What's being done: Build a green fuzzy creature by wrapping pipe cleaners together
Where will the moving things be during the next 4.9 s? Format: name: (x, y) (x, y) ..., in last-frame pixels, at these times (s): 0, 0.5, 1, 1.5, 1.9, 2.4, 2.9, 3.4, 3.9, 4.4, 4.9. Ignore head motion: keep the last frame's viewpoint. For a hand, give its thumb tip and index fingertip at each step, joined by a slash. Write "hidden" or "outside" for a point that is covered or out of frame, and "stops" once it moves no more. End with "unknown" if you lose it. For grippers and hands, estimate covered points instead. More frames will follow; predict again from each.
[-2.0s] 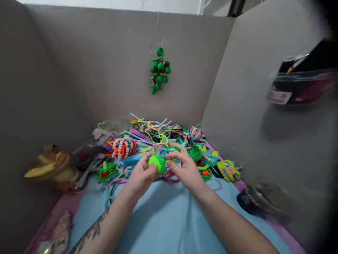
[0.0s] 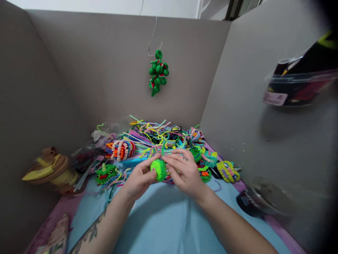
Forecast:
green pipe cleaner creature: (158, 170) (158, 172) (159, 173) (160, 173) (156, 171) (157, 174) (159, 163) (158, 164) (160, 171) (164, 161) (158, 160)
left hand: (158, 172)/(161, 155) (158, 175)/(161, 155) (159, 177)/(159, 162) (159, 175)/(161, 162) (154, 173)/(157, 161) (158, 178)/(161, 166) (159, 167)/(153, 151) (157, 164)/(159, 153) (158, 174)/(163, 160) (159, 165)/(158, 156) (159, 166)/(160, 156)
right hand: (168, 166)/(160, 160) (169, 168)/(162, 167) (169, 174)/(165, 177) (167, 175)/(166, 179) (166, 175)/(164, 181) (161, 175)/(163, 174) (166, 162)/(165, 164) (168, 163)/(167, 163) (167, 165)/(167, 168) (172, 160)/(170, 165) (167, 164)/(172, 159)

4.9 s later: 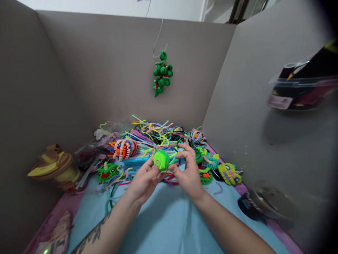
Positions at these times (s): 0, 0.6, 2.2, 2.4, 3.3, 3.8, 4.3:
green pipe cleaner creature: (161, 160) (162, 161) (165, 160) (163, 159) (166, 158) (167, 165) (169, 170)
left hand: (162, 166)/(163, 156) (161, 165)/(162, 161) (162, 166)/(165, 160) (159, 163)/(162, 159) (157, 161)/(155, 158) (161, 165)/(154, 163) (162, 170)/(157, 165)
right hand: (170, 164)/(175, 159) (171, 163)/(169, 164) (171, 162)/(174, 166) (170, 159)/(170, 160) (172, 158)/(168, 156) (165, 166)/(163, 161) (166, 168)/(163, 170)

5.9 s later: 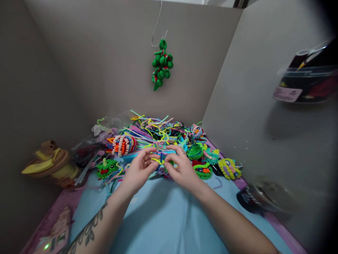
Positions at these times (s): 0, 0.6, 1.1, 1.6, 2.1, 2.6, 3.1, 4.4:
left hand: (160, 163)/(156, 153) (160, 164)/(152, 165) (161, 166)/(164, 165) (159, 166)/(161, 163) (159, 166)/(164, 164) (157, 158)/(156, 162) (160, 163)/(159, 165) (155, 159)/(153, 166)

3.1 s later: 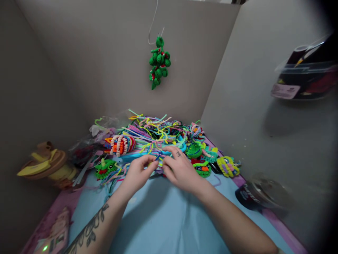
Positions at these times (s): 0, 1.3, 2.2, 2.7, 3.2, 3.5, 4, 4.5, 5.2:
green pipe cleaner creature: (166, 163) (165, 163) (165, 153) (167, 152) (167, 151) (168, 151) (162, 151) (157, 148) (161, 149)
left hand: (158, 163)/(158, 165) (153, 158)/(151, 165) (154, 158)/(150, 151) (156, 158)/(151, 156) (155, 156)/(151, 154) (151, 155)/(152, 152) (153, 157)/(152, 165) (148, 155)/(150, 161) (153, 155)/(154, 156)
right hand: (164, 166)/(163, 167) (165, 166)/(164, 169) (164, 166)/(166, 142) (169, 163)/(168, 141) (168, 163)/(167, 142) (169, 161)/(168, 143) (167, 159)/(170, 142) (162, 165)/(160, 163) (163, 165)/(163, 169)

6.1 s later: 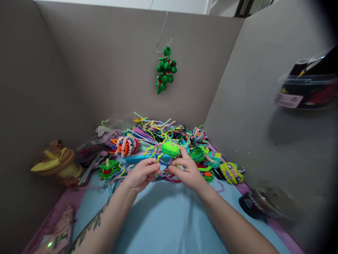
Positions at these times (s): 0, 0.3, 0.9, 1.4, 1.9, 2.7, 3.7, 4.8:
green pipe cleaner creature: (170, 150) (169, 148) (175, 160) (178, 161) (177, 158) (177, 158) (176, 160) (177, 162)
left hand: (162, 165)/(159, 168) (160, 162)/(157, 167) (167, 168)/(166, 167) (164, 163)/(161, 166) (163, 163)/(157, 166) (162, 161)/(162, 159) (160, 161)/(151, 167) (159, 167)/(154, 162)
right hand: (168, 166)/(168, 171) (171, 162)/(174, 159) (171, 165)/(165, 163) (176, 164)/(172, 164) (173, 162)/(171, 166) (170, 167)/(168, 151) (171, 169)/(171, 153) (172, 173)/(175, 158)

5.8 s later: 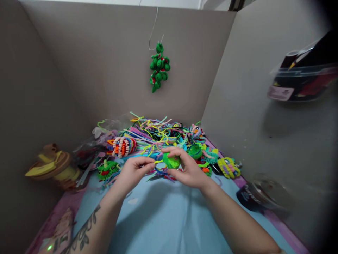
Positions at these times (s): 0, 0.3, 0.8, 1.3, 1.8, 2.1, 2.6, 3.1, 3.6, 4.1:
green pipe cleaner creature: (171, 160) (171, 160) (172, 160) (172, 162) (173, 157) (173, 158) (174, 157) (173, 161) (156, 148) (157, 151)
left hand: (157, 165)/(157, 168) (157, 163)/(156, 169) (158, 165)/(156, 167) (154, 164)/(152, 161) (154, 159)/(148, 159) (159, 164)/(152, 160) (155, 158)/(146, 164) (159, 161)/(158, 158) (156, 157)/(152, 158) (154, 154)/(150, 153)
right hand: (167, 171)/(168, 159) (167, 171)/(168, 159) (168, 171)/(170, 158) (167, 174)/(169, 158) (168, 168)/(171, 155) (169, 167)/(170, 155) (169, 168)/(173, 154) (172, 172)/(166, 152) (169, 155)/(170, 155) (166, 156)/(172, 161)

